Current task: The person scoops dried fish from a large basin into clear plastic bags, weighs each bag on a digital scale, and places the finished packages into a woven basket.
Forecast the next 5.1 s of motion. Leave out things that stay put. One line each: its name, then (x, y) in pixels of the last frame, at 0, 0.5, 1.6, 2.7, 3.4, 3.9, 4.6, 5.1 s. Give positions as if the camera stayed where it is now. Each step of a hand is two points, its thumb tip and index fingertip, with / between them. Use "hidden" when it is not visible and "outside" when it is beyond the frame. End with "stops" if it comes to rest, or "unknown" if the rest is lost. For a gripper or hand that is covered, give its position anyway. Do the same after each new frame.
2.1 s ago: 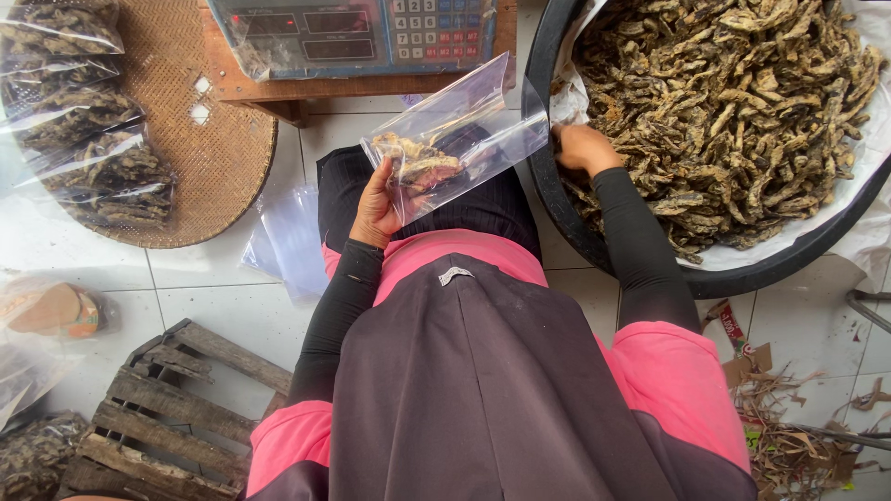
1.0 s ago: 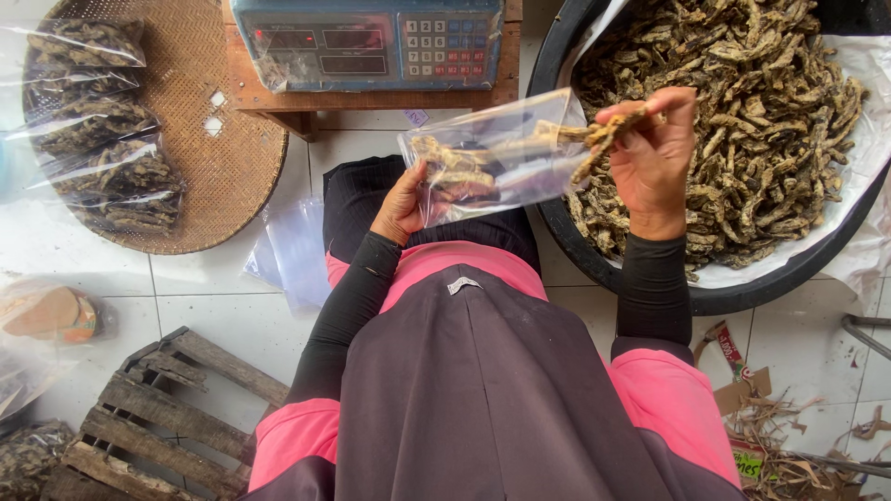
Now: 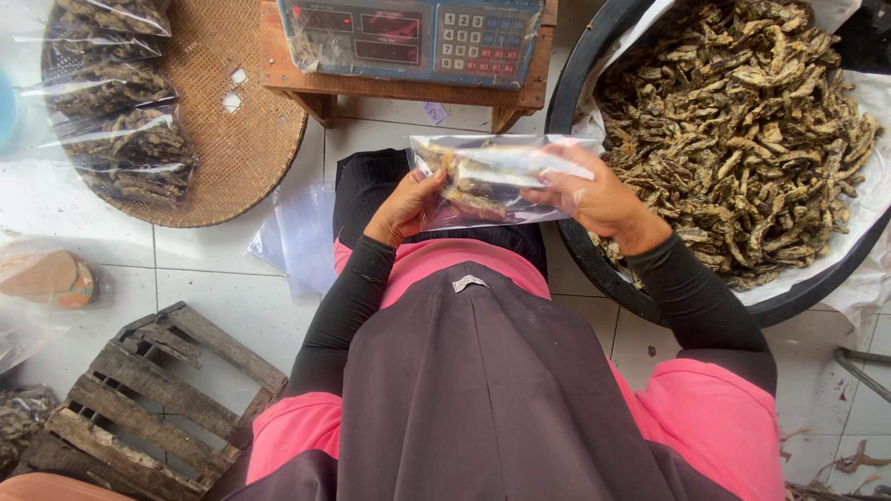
clear plastic bag: (501, 180) (482, 192) (460, 140) (471, 146) (487, 153) (490, 180) (494, 163) (503, 97)
dried fish piece: hidden hidden hidden (690, 87) (577, 134) (499, 168) hidden hidden
left hand: (441, 170)/(457, 160) (418, 164)/(439, 162) (391, 155)/(421, 141) (397, 147)/(426, 137) (417, 156)/(439, 139) (435, 163)/(452, 149) (423, 155)/(451, 144) (427, 112)/(447, 93)
right hand: (545, 175)/(535, 152) (516, 200)/(505, 176) unknown

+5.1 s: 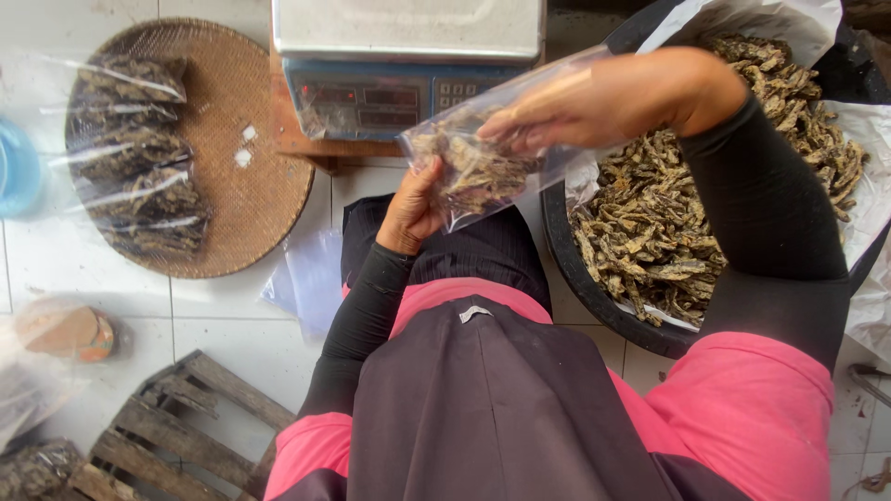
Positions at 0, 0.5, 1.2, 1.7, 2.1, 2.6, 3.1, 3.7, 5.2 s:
clear plastic bag: (501, 143) (404, 66) (425, 88) (438, 93) (449, 104) (481, 123) (485, 158) (491, 175) (464, 155)
long thin dried fish piece: hidden hidden hidden (683, 64) (691, 66) (674, 54) (557, 123) (513, 164) hidden
left hand: (431, 159)/(448, 139) (350, 103)/(390, 66) (356, 102)/(395, 77) (367, 112)/(401, 92) (376, 123)/(415, 107) (406, 139)/(420, 121) (423, 158)/(432, 138) (431, 167)/(444, 155) (395, 167)/(427, 158)
right hand: (532, 147)/(486, 133) (710, 53)/(722, 28) (658, 70)/(665, 64) (687, 70)/(693, 63) (700, 77)/(710, 70) (707, 75)/(717, 64) (598, 135)/(598, 113) (553, 168)/(551, 148) (616, 126)/(631, 102)

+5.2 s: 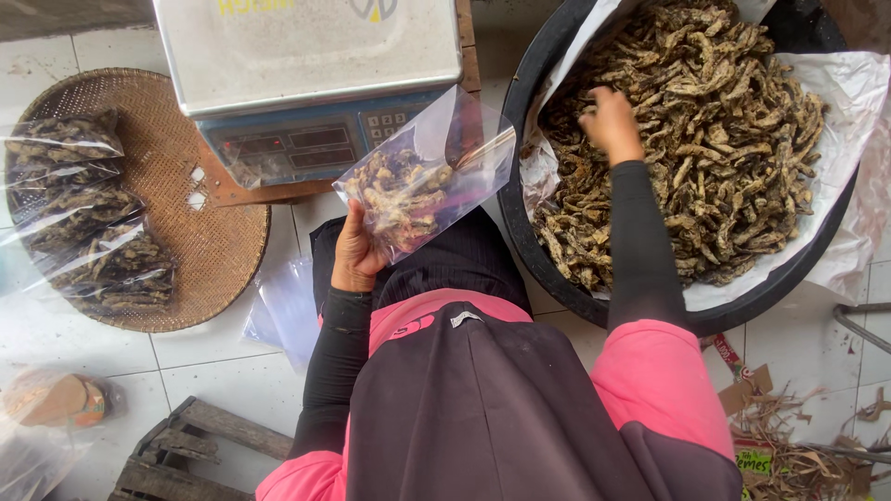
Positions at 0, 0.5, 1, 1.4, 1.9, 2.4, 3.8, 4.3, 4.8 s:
clear plastic bag: (425, 177) (419, 172) (464, 160) (459, 175) (466, 187) (458, 188) (460, 208) (458, 211) (416, 183)
small bunch of dried fish: hidden hidden (635, 93) (541, 163) (529, 213) (481, 177) hidden hidden hidden
left hand: (354, 202)/(387, 184) (352, 193)/(379, 174) (392, 185)/(410, 169) (393, 197)/(417, 177) (400, 211)/(421, 186) (398, 210)/(416, 187) (404, 220)/(419, 196) (402, 221)/(417, 196) (351, 218)/(391, 187)
right hand: (580, 118)/(592, 90) (591, 114)/(589, 107) (654, 100)/(679, 89) (553, 197)/(585, 190) (545, 205)/(565, 185) (518, 172)/(522, 161) (510, 201)/(503, 182) (499, 204)/(495, 198) (663, 39)/(645, 37)

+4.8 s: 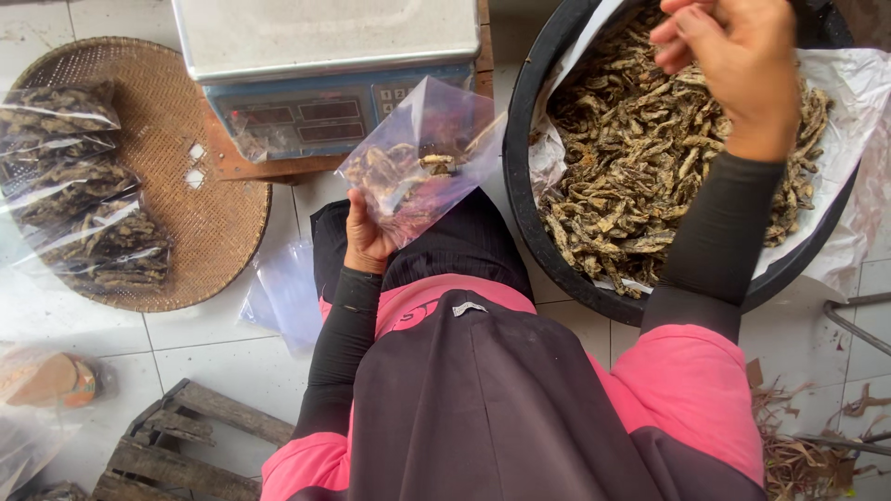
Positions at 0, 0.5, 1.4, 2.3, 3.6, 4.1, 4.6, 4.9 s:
clear plastic bag: (420, 161) (418, 160) (441, 193) (439, 193) (411, 161) (457, 189) (442, 203) (441, 202)
dried fish piece: hidden hidden hidden hidden (636, 44) (572, 142) (481, 185) hidden
left hand: (353, 194)/(394, 165) (353, 186)/(391, 162) (379, 206)/(396, 178) (381, 206)/(402, 184) (347, 192)/(365, 166) (387, 211)/(399, 183) (377, 207)/(405, 193) (380, 209)/(403, 192)
right hand: (679, 16)/(661, 15) (594, 113)/(588, 97) (491, 179)/(483, 156) (497, 184)/(476, 166) (633, 47)/(637, 36) (574, 143)/(571, 132) (502, 201)/(484, 180) (497, 210)/(492, 191)

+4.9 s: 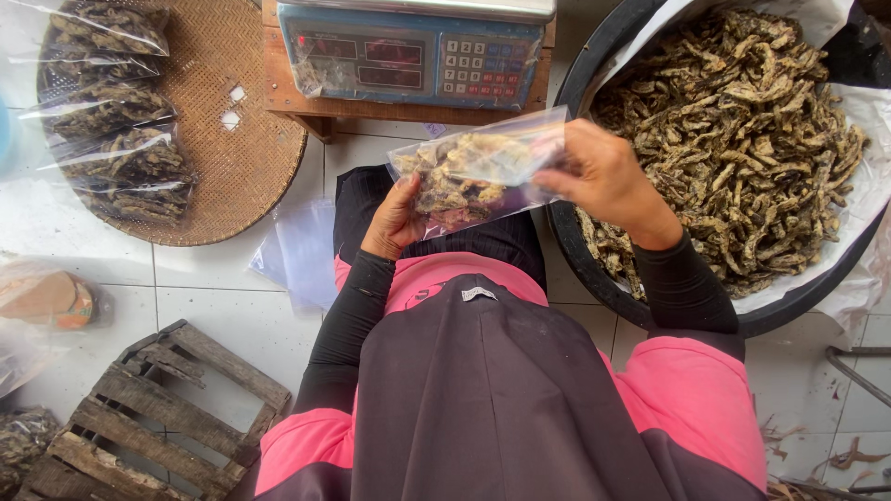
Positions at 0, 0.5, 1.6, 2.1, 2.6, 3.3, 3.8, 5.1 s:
clear plastic bag: (477, 170) (457, 174) (457, 162) (457, 160) (456, 165) (485, 174) (483, 180) (458, 172)
small bunch of dried fish: hidden hidden hidden hidden (604, 180) (601, 156) (527, 164) hidden
left hand: (412, 172)/(436, 161) (393, 174)/(427, 166) (391, 168)/(428, 161) (394, 168)/(428, 162) (395, 170)/(428, 163) (420, 176)/(435, 165) (415, 185)/(431, 168) (398, 181)/(422, 172)
right hand: (537, 179)/(535, 160) (701, 97)/(690, 89) (620, 196)/(628, 191) (641, 204)/(657, 184) (600, 190)/(600, 176) (592, 171)/(596, 147) (560, 162)/(533, 149) (577, 212)/(567, 195)

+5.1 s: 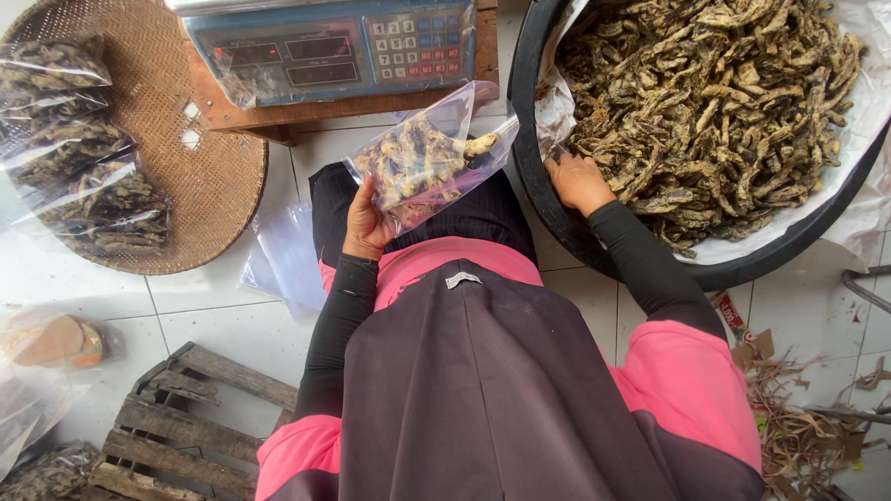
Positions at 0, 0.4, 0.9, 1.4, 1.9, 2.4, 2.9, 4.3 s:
clear plastic bag: (429, 159) (427, 149) (435, 120) (450, 100) (466, 101) (455, 97) (458, 88) (446, 134)
pair of long dried fish pieces: hidden (563, 163) (604, 123) (660, 54) (700, 36) (646, 64) hidden hidden
left hand: (367, 178)/(392, 164) (365, 172)/(387, 158) (363, 152)/(385, 132) (378, 132)/(395, 114) (394, 129)/(412, 112) (388, 128)/(402, 111) (388, 120)/(402, 103) (383, 155)/(388, 131)
right hand: (561, 179)/(549, 162) (569, 191)/(557, 181) (628, 114)/(635, 105) (685, 54)/(699, 47) (709, 49)/(725, 51) (650, 77)/(651, 73) (615, 65)/(611, 51) (552, 98)/(537, 83)

